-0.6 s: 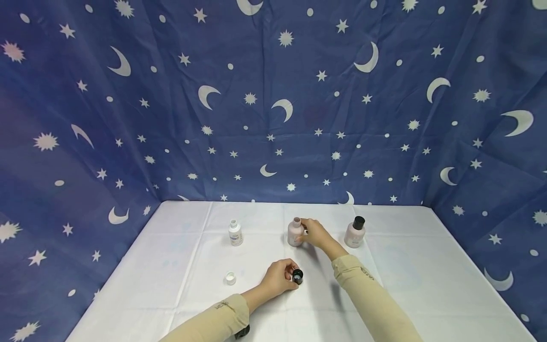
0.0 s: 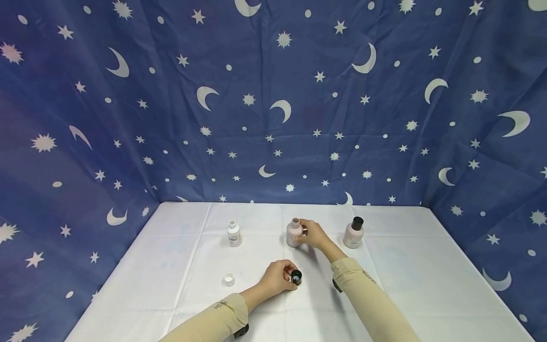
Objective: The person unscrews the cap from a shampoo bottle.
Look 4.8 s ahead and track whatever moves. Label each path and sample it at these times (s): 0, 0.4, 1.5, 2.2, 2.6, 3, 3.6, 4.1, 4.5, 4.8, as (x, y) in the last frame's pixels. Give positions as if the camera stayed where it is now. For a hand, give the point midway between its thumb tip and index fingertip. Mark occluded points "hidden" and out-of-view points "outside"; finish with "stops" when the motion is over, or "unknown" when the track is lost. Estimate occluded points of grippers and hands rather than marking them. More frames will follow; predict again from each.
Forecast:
left hand: (296, 281) (295, 281) (284, 269) (296, 255) (305, 250) (313, 246) (327, 237) (338, 228) (348, 221) (353, 217)
right hand: (295, 230) (298, 235) (309, 242) (318, 247) (325, 252) (334, 256) (348, 257) (356, 253) (363, 246) (361, 239)

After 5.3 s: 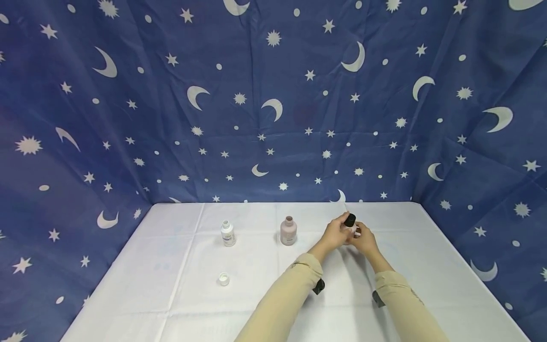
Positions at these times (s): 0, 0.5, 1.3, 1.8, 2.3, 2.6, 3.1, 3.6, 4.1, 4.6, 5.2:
pale pink shampoo bottle: (349, 233) (349, 233) (347, 224) (341, 226) (330, 233) (319, 238) (297, 257) (286, 268) (284, 282) (292, 258) (291, 239)
black bottle cap: (350, 219) (349, 218) (349, 210) (340, 214) (329, 221) (316, 226) (295, 242) (286, 250) (285, 259) (294, 239) (288, 221)
left hand: (349, 220) (347, 217) (346, 210) (337, 214) (325, 223) (312, 229) (295, 246) (292, 249) (288, 260) (298, 242) (292, 224)
right hand: (349, 230) (348, 227) (345, 219) (338, 222) (327, 230) (315, 235) (293, 253) (285, 260) (284, 270) unknown

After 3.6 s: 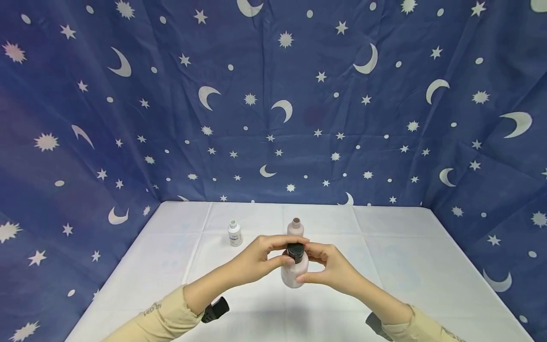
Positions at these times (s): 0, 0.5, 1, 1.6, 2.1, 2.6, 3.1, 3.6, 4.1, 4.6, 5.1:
pale pink shampoo bottle: (294, 270) (293, 284) (300, 261) (299, 242) (297, 245) stops
black bottle cap: (295, 252) (294, 261) (304, 242) (297, 223) (293, 226) (298, 231) (297, 233) (296, 229) (298, 229) stops
left hand: (301, 251) (296, 262) (307, 245) (301, 226) (301, 223) (299, 227) (299, 233) (299, 234) (295, 216) (301, 222) (301, 225)

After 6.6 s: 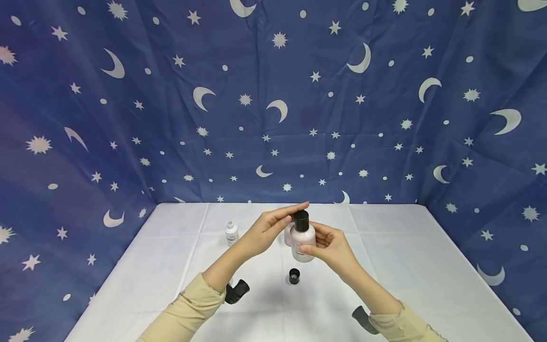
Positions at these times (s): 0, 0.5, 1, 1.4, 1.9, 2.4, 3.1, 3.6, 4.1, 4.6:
pale pink shampoo bottle: (303, 243) (301, 243) (300, 240) (301, 241) (300, 238) (300, 237) (297, 235) stops
black bottle cap: (301, 220) (300, 221) (300, 218) (299, 216) (299, 216) (299, 218) (296, 212) stops
left hand: (299, 212) (299, 219) (303, 218) (304, 217) (295, 205) (298, 214) (298, 212) (291, 194) (298, 208) (300, 208)
right hand: (299, 235) (297, 235) (297, 232) (297, 232) (297, 231) (296, 231) (293, 228) stops

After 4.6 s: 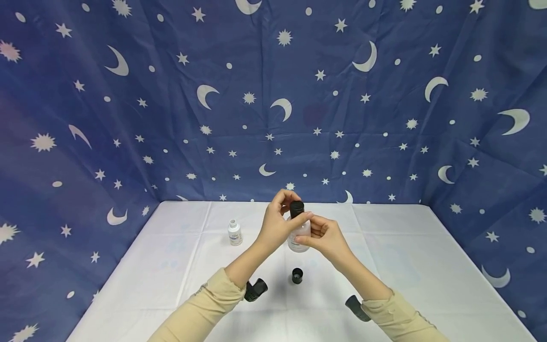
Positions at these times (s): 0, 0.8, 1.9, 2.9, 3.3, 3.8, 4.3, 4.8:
pale pink shampoo bottle: (299, 234) (301, 237) (300, 240) (305, 238) (311, 234) (316, 233) (321, 232) (331, 231)
black bottle cap: (297, 210) (300, 214) (297, 215) (295, 213) (296, 213) (299, 218) (300, 223) (300, 225)
left hand: (304, 208) (301, 206) (298, 212) (297, 212) (295, 214) (298, 216) (301, 223) (302, 224)
right hand: (295, 227) (298, 229) (296, 232) (302, 229) (306, 226) (313, 225) (318, 225) (328, 225)

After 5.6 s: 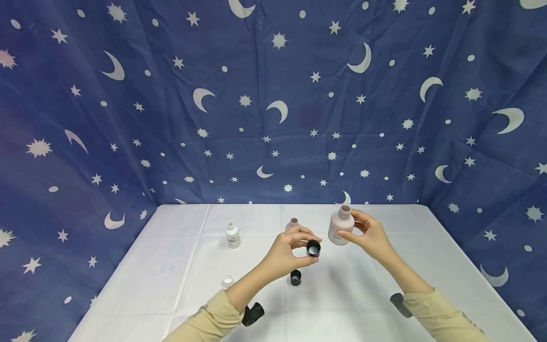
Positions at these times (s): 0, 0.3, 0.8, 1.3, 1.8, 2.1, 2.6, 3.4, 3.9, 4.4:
pale pink shampoo bottle: (340, 228) (342, 229) (346, 227) (348, 228) (349, 229) (350, 233) stops
black bottle cap: (313, 249) (322, 256) (335, 266) (346, 271) (349, 274) (352, 277) (353, 278) (357, 275) (355, 276) (360, 279)
left hand: (318, 250) (325, 255) (337, 268) (349, 274) (351, 276) (353, 279) (354, 280) (358, 278) (357, 280) (360, 283)
right hand: (339, 223) (341, 224) (345, 223) (348, 224) (350, 225) (350, 228) (351, 230) stops

